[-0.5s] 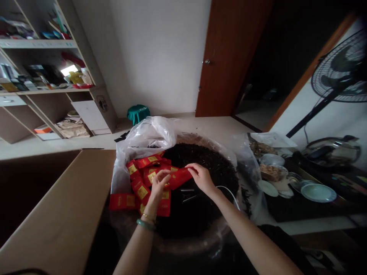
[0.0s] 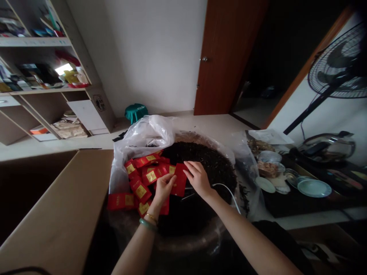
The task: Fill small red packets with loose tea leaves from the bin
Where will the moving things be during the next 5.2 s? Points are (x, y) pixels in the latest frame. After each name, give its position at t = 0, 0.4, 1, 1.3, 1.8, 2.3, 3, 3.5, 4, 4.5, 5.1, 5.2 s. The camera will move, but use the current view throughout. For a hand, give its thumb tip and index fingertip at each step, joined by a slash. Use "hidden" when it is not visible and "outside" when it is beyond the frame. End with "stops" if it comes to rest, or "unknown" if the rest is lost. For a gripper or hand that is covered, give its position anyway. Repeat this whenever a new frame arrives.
red tea packet: (179, 180) (179, 180) (179, 182) (177, 180) (178, 178) (179, 180) (180, 183) (175, 176) (173, 175) stops
left hand: (179, 176)/(177, 177) (178, 176)/(177, 176) (177, 178)/(177, 175) (176, 177)/(177, 175) (170, 170)/(172, 175) (168, 171)/(171, 175) (182, 186)/(182, 175) (177, 179)/(172, 170) (174, 178)/(170, 169) stops
right hand: (185, 170)/(182, 161) (185, 172)/(180, 162) (183, 172)/(183, 174) (180, 176)/(183, 179) (179, 180)/(180, 180) (180, 177)/(175, 179) (178, 172)/(172, 181) (187, 162)/(186, 154) (183, 176)/(179, 160) (186, 179)/(180, 174) (178, 167)/(176, 163) (175, 168)/(171, 166)

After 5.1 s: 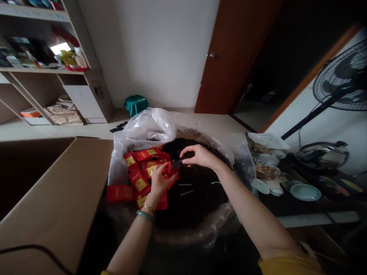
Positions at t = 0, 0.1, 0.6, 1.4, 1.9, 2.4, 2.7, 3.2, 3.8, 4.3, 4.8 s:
left hand: (175, 173)/(169, 163) (175, 173)/(169, 163) (174, 173)/(167, 161) (175, 173)/(167, 161) (174, 172)/(166, 161) (174, 172)/(166, 160) (174, 173)/(166, 161) (168, 169)/(171, 168) (183, 182)/(179, 177) (181, 179)/(179, 176) (178, 175)/(178, 172)
right hand: (182, 163)/(179, 159) (178, 164)/(174, 161) (174, 164)/(165, 158) (177, 161)/(174, 151) (183, 158)/(179, 155) (176, 164)/(169, 158) (173, 159)/(165, 158) (176, 168)/(173, 165) (175, 175)/(179, 177) (182, 161)/(181, 160) (177, 170)/(178, 169)

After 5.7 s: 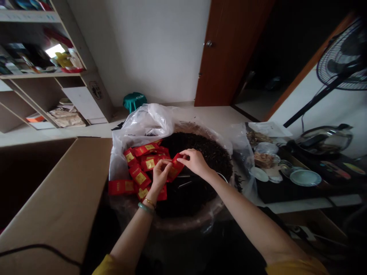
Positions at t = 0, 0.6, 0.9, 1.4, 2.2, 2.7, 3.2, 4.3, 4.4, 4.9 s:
red tea packet: (175, 167) (171, 175) (171, 181) (170, 182) (168, 185) (167, 185) (171, 191) (172, 192) (171, 191) (170, 187)
black handheld heat sealer with white cord: (192, 179) (192, 179) (192, 179) (192, 179) (190, 178) (189, 168) (178, 175) (177, 174) (177, 174) (196, 180)
left hand: (171, 163)/(170, 165) (169, 172)/(168, 168) (172, 174)/(171, 172) (168, 173)/(166, 171) (174, 177)/(173, 175) (175, 178)/(174, 176) (180, 183)/(177, 183) (180, 181)/(177, 181) (179, 180)/(177, 179) (167, 171)/(168, 177)
right hand: (177, 159)/(178, 157) (171, 170)/(171, 165) (174, 173)/(175, 174) (171, 171)/(172, 170) (183, 181)/(178, 170) (186, 176)/(182, 166) (174, 180)/(170, 174) (173, 179)/(170, 174) (174, 180)/(170, 174) (198, 185)/(191, 180)

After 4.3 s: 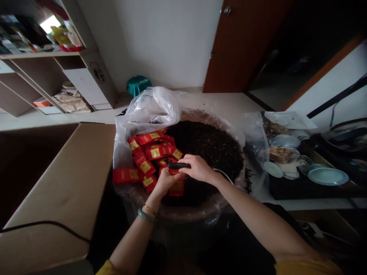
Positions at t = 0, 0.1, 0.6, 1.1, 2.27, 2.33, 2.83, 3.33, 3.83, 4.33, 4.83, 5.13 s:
red tea packet: (177, 183) (176, 182) (175, 178) (182, 182) (166, 181) (166, 181) (165, 182) hidden hidden hidden hidden hidden
red tea packet: hidden hidden hidden hidden (147, 153) (147, 153) (146, 155) (166, 178) (177, 186) (178, 178) (175, 175) (174, 178)
black handheld heat sealer with white cord: (183, 166) (184, 166) (203, 172) (206, 174) stops
left hand: (186, 173)/(183, 172) (185, 172)/(182, 170) (172, 161)/(173, 167) (176, 162)/(176, 174) unknown
right hand: (179, 170)/(175, 165) (179, 171)/(175, 165) (204, 177)/(197, 171) (178, 164)/(179, 165) (172, 187)/(167, 185) (172, 187)/(167, 184) (173, 192)/(168, 187) (167, 176)/(160, 173) (174, 171)/(170, 166) (180, 166)/(176, 161) (174, 188)/(169, 161) (177, 191)/(170, 176)

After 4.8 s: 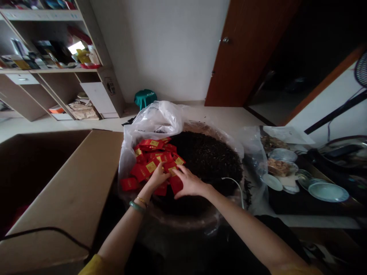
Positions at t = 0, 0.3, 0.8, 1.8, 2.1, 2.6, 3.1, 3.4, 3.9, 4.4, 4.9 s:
red tea packet: (176, 182) (176, 185) (180, 195) stops
red tea packet: hidden hidden hidden (176, 171) (177, 171) (176, 172) (177, 172) (177, 171) (175, 171) (171, 164) (197, 157)
left hand: (173, 173)/(168, 162) (172, 175)/(172, 167) (168, 164)/(166, 157) (177, 175)/(176, 163) (177, 176)/(177, 161) (179, 177)/(178, 165) (180, 176)/(179, 163) (180, 176)/(177, 162) (173, 176)/(174, 163) (171, 170)/(169, 159) (198, 161)/(197, 151)
right hand: (175, 195)/(171, 169) (178, 197)/(171, 183) (181, 171)/(178, 174) (179, 169)/(181, 172) (176, 170)/(175, 169) (174, 174)/(172, 171) (179, 166)/(174, 168) (177, 165)/(172, 167) (180, 163)/(169, 168) (223, 148)/(222, 146) (220, 150)/(228, 142)

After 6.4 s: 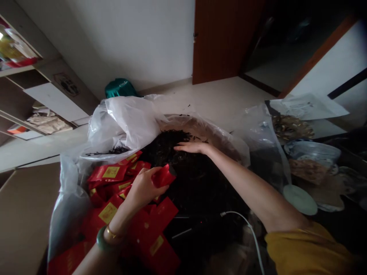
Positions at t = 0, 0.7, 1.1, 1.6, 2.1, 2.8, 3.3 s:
red tea packet: (163, 176) (141, 203) (144, 226) (138, 229) (143, 235) (143, 239) (132, 235)
left hand: (165, 185)/(163, 168) (143, 215)/(140, 193) (146, 241)/(141, 211) (146, 237)/(135, 209) (148, 235)/(143, 225) (149, 238)/(135, 220) (144, 228)/(128, 211)

